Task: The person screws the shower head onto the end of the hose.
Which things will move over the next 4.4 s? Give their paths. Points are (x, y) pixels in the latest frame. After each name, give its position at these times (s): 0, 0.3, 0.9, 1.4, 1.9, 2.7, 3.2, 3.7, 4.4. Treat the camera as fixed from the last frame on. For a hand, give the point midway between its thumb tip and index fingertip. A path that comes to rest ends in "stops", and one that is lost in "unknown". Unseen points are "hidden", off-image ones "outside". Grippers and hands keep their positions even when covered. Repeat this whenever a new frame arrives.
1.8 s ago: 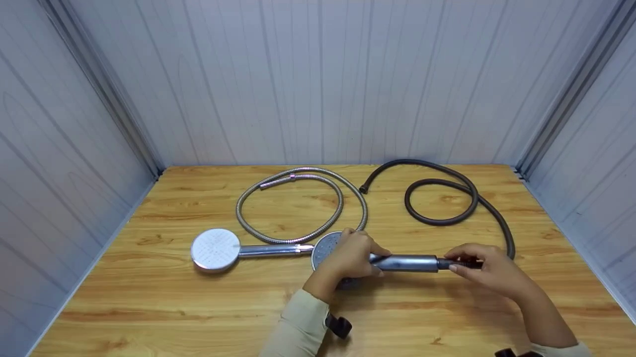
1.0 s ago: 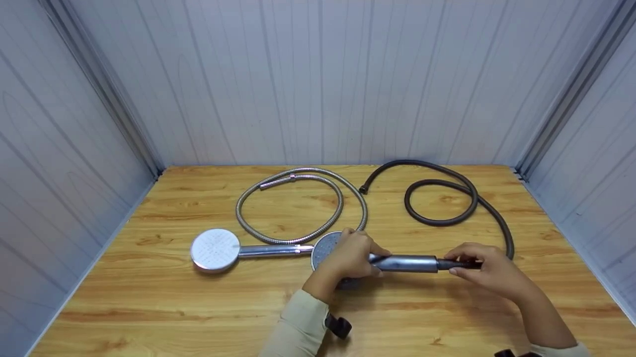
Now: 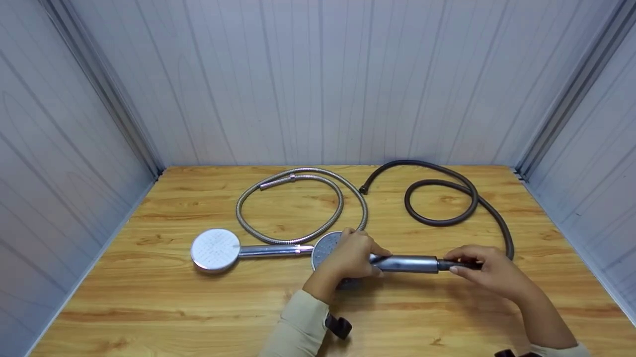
right hand: (444, 262) (444, 262) (445, 264) (444, 265) (443, 265) (446, 265) (448, 265) (452, 262) (459, 261)

